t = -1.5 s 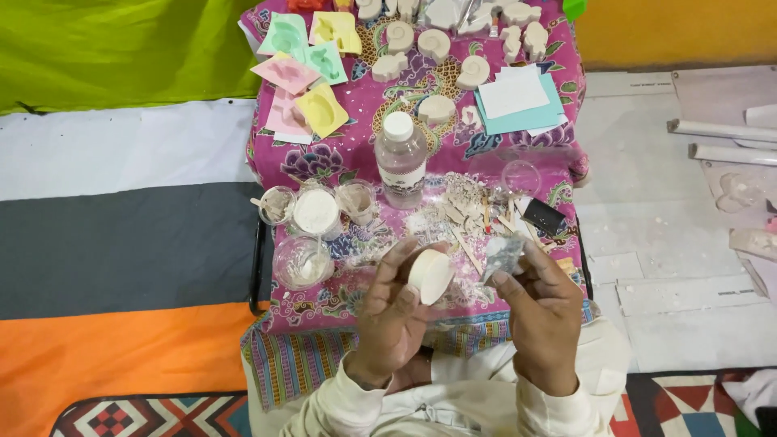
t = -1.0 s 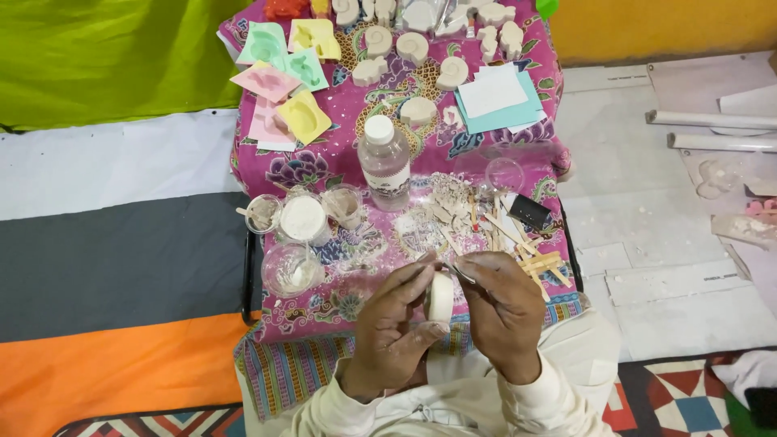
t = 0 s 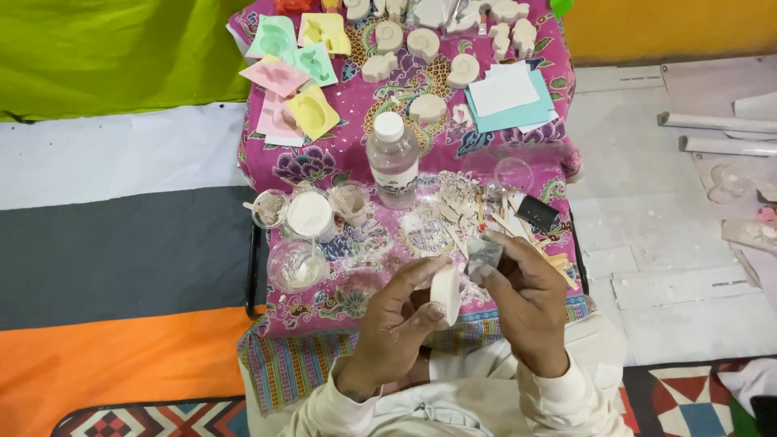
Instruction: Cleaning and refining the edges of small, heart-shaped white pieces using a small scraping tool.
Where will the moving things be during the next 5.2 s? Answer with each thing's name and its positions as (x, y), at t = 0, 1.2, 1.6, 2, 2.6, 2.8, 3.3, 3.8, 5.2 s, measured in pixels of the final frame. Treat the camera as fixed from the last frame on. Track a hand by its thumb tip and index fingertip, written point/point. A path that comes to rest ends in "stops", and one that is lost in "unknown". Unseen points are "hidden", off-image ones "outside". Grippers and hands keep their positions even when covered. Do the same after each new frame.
white spiral shell plaster piece: (446, 295) (454, 315) (453, 315) (449, 309) (440, 305) (438, 304) (440, 313) (430, 305) (414, 287)
small folded gray sandpaper: (483, 255) (477, 313) (476, 306) (489, 272) (475, 309) (456, 298) (459, 294) (480, 247) (463, 324)
left hand: (445, 310)/(446, 259) (465, 359)/(462, 283) (463, 358)/(464, 284) (456, 353)/(453, 276) (444, 349)/(442, 267) (449, 349)/(448, 269) (443, 354)/(449, 273) (440, 342)/(435, 271) (436, 316)/(419, 254)
right hand: (482, 275)/(485, 235) (479, 316)/(468, 315) (480, 307)/(464, 308) (485, 273)/(478, 258) (481, 312)/(468, 307) (470, 306)/(450, 298) (477, 300)/(452, 292) (491, 267)/(484, 249) (463, 335)/(455, 333)

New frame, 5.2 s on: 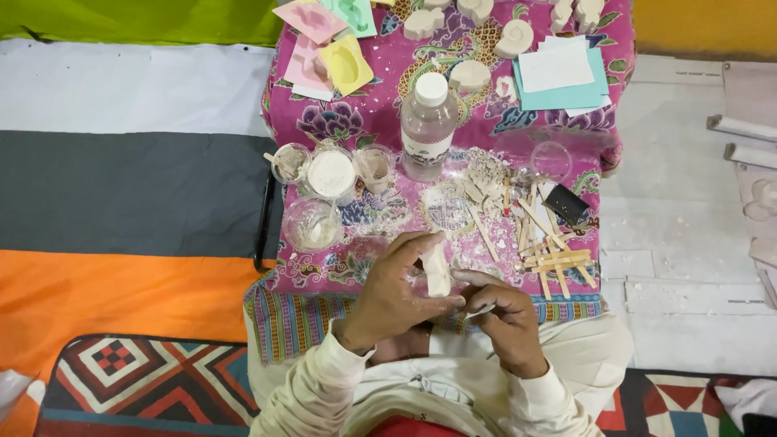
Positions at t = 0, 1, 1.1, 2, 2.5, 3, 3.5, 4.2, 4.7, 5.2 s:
white spiral shell plaster piece: (436, 269) (441, 263) (442, 262) (433, 267) (440, 268) (428, 269) (427, 269) (436, 282) (438, 290) (438, 289)
small folded gray sandpaper: (478, 311) (466, 310) (465, 311) (494, 267) (464, 259) (458, 261) (453, 263) (493, 263) (472, 277) (468, 268)
left hand: (455, 301)/(446, 236) (462, 290)/(439, 228) (462, 291)/(439, 228) (442, 306)/(447, 237) (422, 260)/(432, 241) (430, 270)/(429, 236) (430, 270)/(427, 248) (462, 321)/(430, 230) (458, 331)/(454, 255) (455, 326)/(455, 261)
right hand: (477, 322)/(470, 319) (463, 320)/(457, 313) (462, 323)/(457, 316) (488, 279)/(496, 262) (470, 274)/(462, 254) (464, 277)/(456, 262) (457, 285)/(451, 271) (498, 274)/(508, 235) (478, 278)/(485, 283) (477, 280)/(485, 287)

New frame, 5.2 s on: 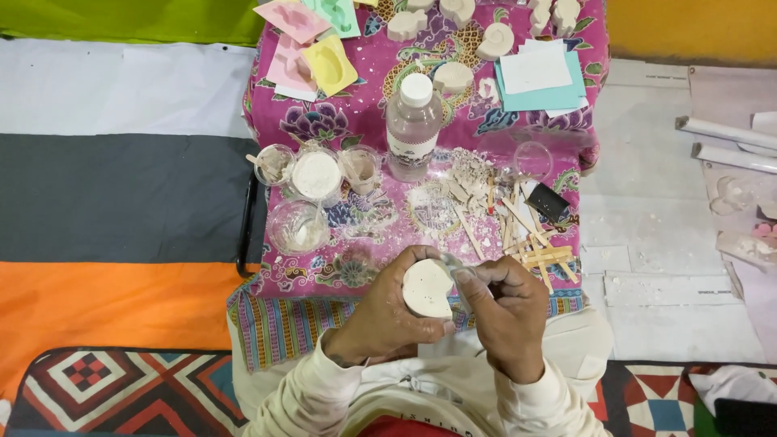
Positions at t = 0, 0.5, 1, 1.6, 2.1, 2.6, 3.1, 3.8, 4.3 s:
small folded gray sandpaper: (455, 268) (452, 271) (445, 281) (482, 269) (478, 272) (453, 285) (456, 283) (456, 271) (452, 271)
left hand: (444, 326)/(443, 261) (443, 328)/(443, 263) (445, 331)/(444, 265) (400, 288)/(438, 253) (413, 312)/(445, 257) (430, 314)/(448, 266) (435, 315)/(447, 273) (440, 325)/(450, 280) (440, 326)/(447, 277)
right hand: (464, 280)/(472, 286) (461, 285)/(467, 285) (460, 295)/(465, 296) (490, 273)/(485, 259) (482, 272)/(486, 251) (466, 282)/(467, 282) (453, 282)/(460, 284) (458, 275)/(466, 279) (454, 275)/(461, 278)

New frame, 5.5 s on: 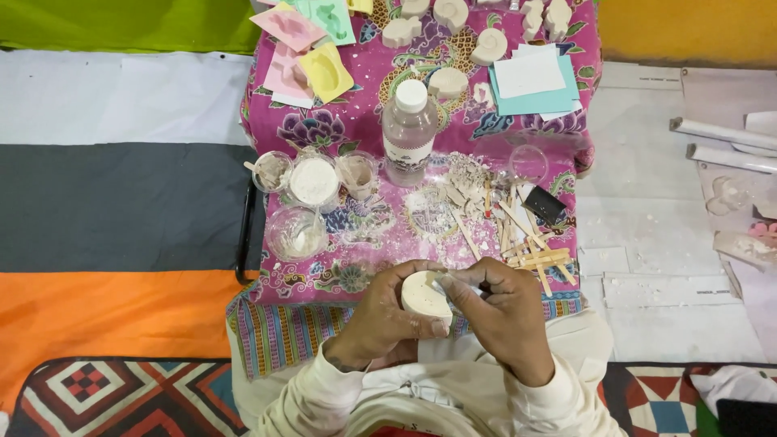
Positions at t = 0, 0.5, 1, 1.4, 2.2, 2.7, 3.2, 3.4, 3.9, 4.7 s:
white spiral shell plaster piece: (426, 299) (432, 287) (431, 288) (436, 281) (443, 293) (431, 285) (429, 280) (430, 269) (417, 249) (414, 265)
small folded gray sandpaper: (442, 284) (498, 249) (483, 284) (479, 284) (462, 280) (451, 277) (449, 274) (448, 248) (437, 242) (466, 258)
left hand: (442, 333)/(446, 277) (430, 329)/(443, 250) (429, 331)/(435, 250) (453, 325)/(434, 247) (451, 320)/(448, 268) (442, 310)/(430, 256) (437, 306)/(429, 249) (439, 293)/(429, 238) (428, 269)/(417, 215) (404, 257)/(424, 222)
right hand: (447, 285)/(450, 289) (502, 253)/(510, 225) (493, 284)/(487, 281) (488, 283)/(489, 279) (468, 286)/(483, 293) (457, 283)/(475, 290) (457, 277)/(472, 286) (454, 252)/(474, 261) (439, 237)/(456, 250) (473, 255)/(476, 249)

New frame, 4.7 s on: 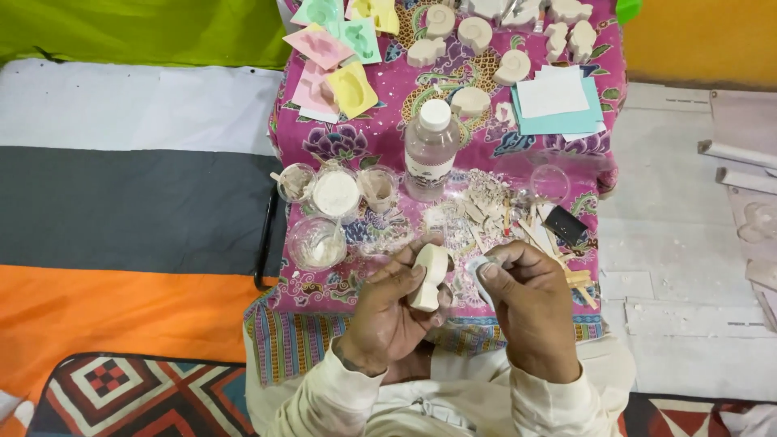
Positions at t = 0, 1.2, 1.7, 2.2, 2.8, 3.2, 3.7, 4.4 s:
white spiral shell plaster piece: (429, 277) (438, 283) (437, 285) (437, 292) (437, 299) (445, 302) (439, 293) (442, 291)
small folded gray sandpaper: (481, 272) (454, 275) (460, 277) (461, 284) (481, 269) (483, 258) (473, 282) (474, 277)
left hand: (419, 269)/(439, 235) (429, 269)/(447, 245) (428, 272)/(450, 253) (430, 293)/(454, 258) (435, 325)/(452, 268) (445, 336)/(459, 281) (451, 324)/(446, 264) (462, 324)/(455, 260)
right hand: (487, 269)/(490, 263) (461, 284)/(468, 279) (464, 285)/(473, 278) (453, 288)/(456, 284) (489, 267)/(492, 259) (491, 259)/(493, 254) (486, 285)/(490, 283) (484, 282)/(491, 281)

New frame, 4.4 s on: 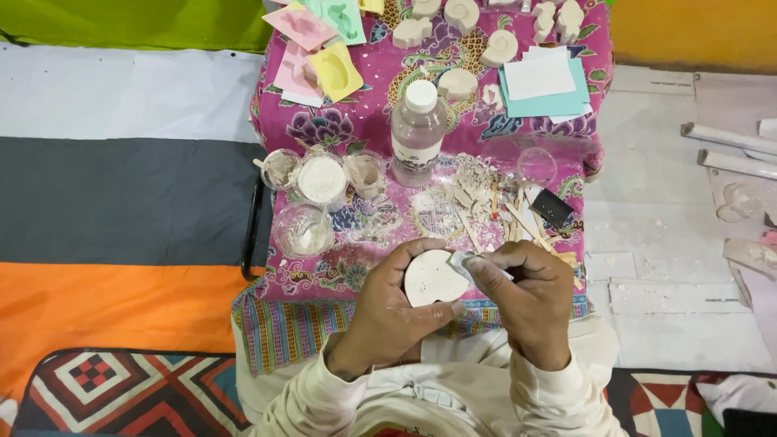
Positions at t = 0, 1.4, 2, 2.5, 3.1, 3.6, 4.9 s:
white spiral shell plaster piece: (433, 279) (447, 280) (442, 278) (442, 282) (435, 284) (445, 292) (436, 270)
small folded gray sandpaper: (466, 265) (509, 245) (485, 269) (470, 265) (456, 274) (481, 267) (479, 276)
left hand: (454, 312)/(446, 247) (450, 305)/(463, 257) (439, 295)/(456, 261) (455, 302)/(462, 276) (453, 300)/(457, 271) (445, 309)/(464, 277) (441, 286)/(443, 263)
right hand: (476, 269)/(483, 268) (521, 238)/(525, 235) (499, 265)/(507, 261) (478, 271)/(483, 271) (466, 285)/(470, 281) (493, 266)/(497, 265) (491, 270)/(488, 265)

